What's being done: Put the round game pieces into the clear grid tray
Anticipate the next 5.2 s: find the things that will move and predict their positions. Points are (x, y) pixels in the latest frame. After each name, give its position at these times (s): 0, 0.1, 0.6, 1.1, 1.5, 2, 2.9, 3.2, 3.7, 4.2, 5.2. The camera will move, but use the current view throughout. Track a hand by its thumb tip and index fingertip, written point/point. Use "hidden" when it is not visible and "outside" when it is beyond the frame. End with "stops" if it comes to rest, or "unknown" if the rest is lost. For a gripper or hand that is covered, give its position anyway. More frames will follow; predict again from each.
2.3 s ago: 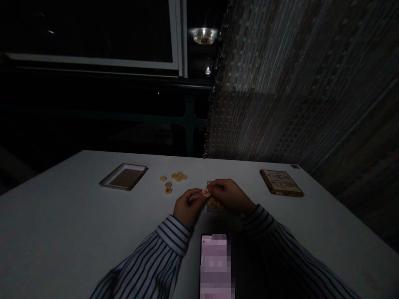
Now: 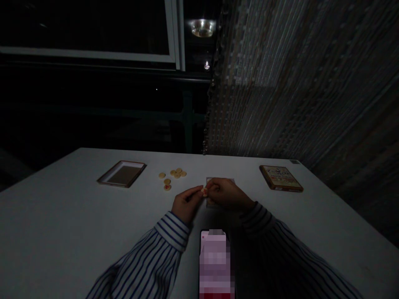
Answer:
round wooden game piece with red character: (204, 192) (205, 192) (204, 192) (204, 192) (203, 194) (203, 194) (204, 191) (204, 191) (212, 186) (226, 179) (233, 177)
left hand: (205, 193)/(205, 187) (205, 192)/(204, 188) (204, 193)/(204, 187) (204, 192)/(204, 187) (207, 195)/(203, 191) (203, 193)/(202, 191) (202, 191)/(203, 187) (202, 191)/(203, 188) (208, 198)/(207, 192) (211, 203)/(210, 193) (210, 203)/(209, 195)
right hand: (207, 192)/(206, 193) (207, 192)/(206, 193) (205, 191)/(205, 192) (207, 191)/(205, 192) (208, 193)/(204, 193) (208, 196)/(204, 193) (204, 195)/(203, 191) (205, 196)/(205, 192) (214, 190)/(211, 184) (227, 183)/(224, 176) (234, 181)/(232, 176)

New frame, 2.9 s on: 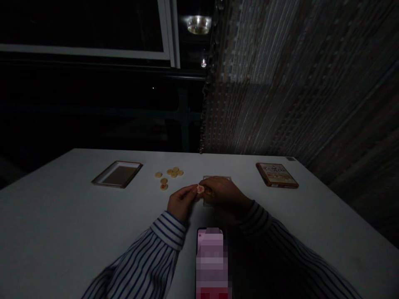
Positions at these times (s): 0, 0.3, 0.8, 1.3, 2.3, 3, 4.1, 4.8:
round wooden game piece with red character: (200, 189) (201, 189) (209, 184) (222, 176) (229, 175) (229, 181) stops
left hand: (198, 189)/(199, 186) (199, 189)/(199, 187) (205, 196)/(203, 190) (207, 201)/(207, 191) (206, 201)/(206, 193) stops
right hand: (201, 193)/(200, 190) (201, 194)/(201, 190) (211, 188)/(207, 182) (224, 181)/(220, 174) (230, 178)/(229, 174) (230, 182)/(229, 180) stops

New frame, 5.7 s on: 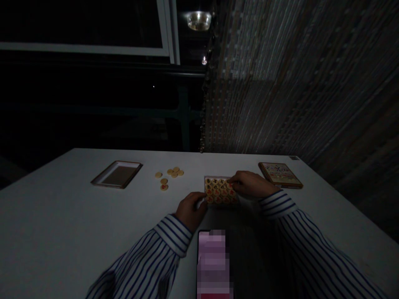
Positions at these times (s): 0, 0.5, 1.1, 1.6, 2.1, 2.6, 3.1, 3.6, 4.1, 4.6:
right hand: (235, 186)/(229, 183) (235, 186)/(229, 184) (235, 186)/(229, 183) (235, 186)/(229, 183) (235, 186)/(229, 183) (235, 185)/(229, 182) (237, 178)/(233, 175) (235, 180)/(230, 179) stops

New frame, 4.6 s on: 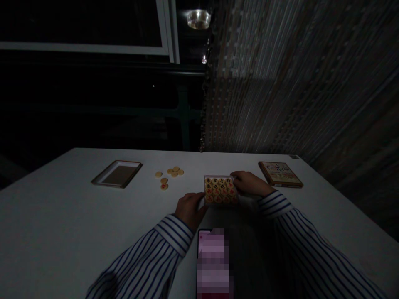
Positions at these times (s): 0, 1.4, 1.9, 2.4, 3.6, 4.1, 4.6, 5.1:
left hand: (205, 206)/(205, 194) (205, 207)/(206, 194) (205, 207)/(205, 194) (205, 206)/(205, 194) (195, 186)/(192, 180) (168, 182)/(167, 180) (159, 182)/(159, 182) (159, 182)/(160, 184)
right hand: (236, 181)/(230, 178) (236, 181)/(230, 179) (236, 181)/(230, 180) (236, 181)/(230, 179) (238, 169)/(232, 164) (239, 166)/(232, 162) (217, 167)/(210, 162) (182, 180)/(176, 175)

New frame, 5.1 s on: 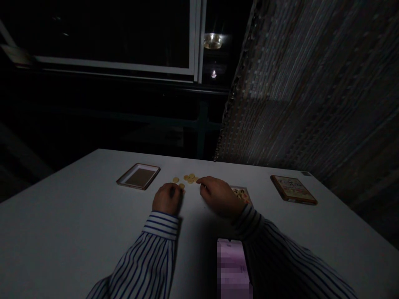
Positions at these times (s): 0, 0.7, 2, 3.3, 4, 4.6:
round wooden game piece with red character: hidden (181, 193) (182, 189) (195, 195) (204, 199) (219, 201)
left hand: (179, 188)/(179, 190) (183, 195)/(179, 191) (184, 190)/(182, 184) (202, 197)/(197, 193) (211, 202)/(207, 199) (223, 197)/(219, 196)
right hand: (204, 188)/(197, 183) (199, 199)/(193, 194) (199, 200)/(193, 195) (220, 186)/(213, 180) (231, 189)/(223, 185) (237, 186)/(229, 182)

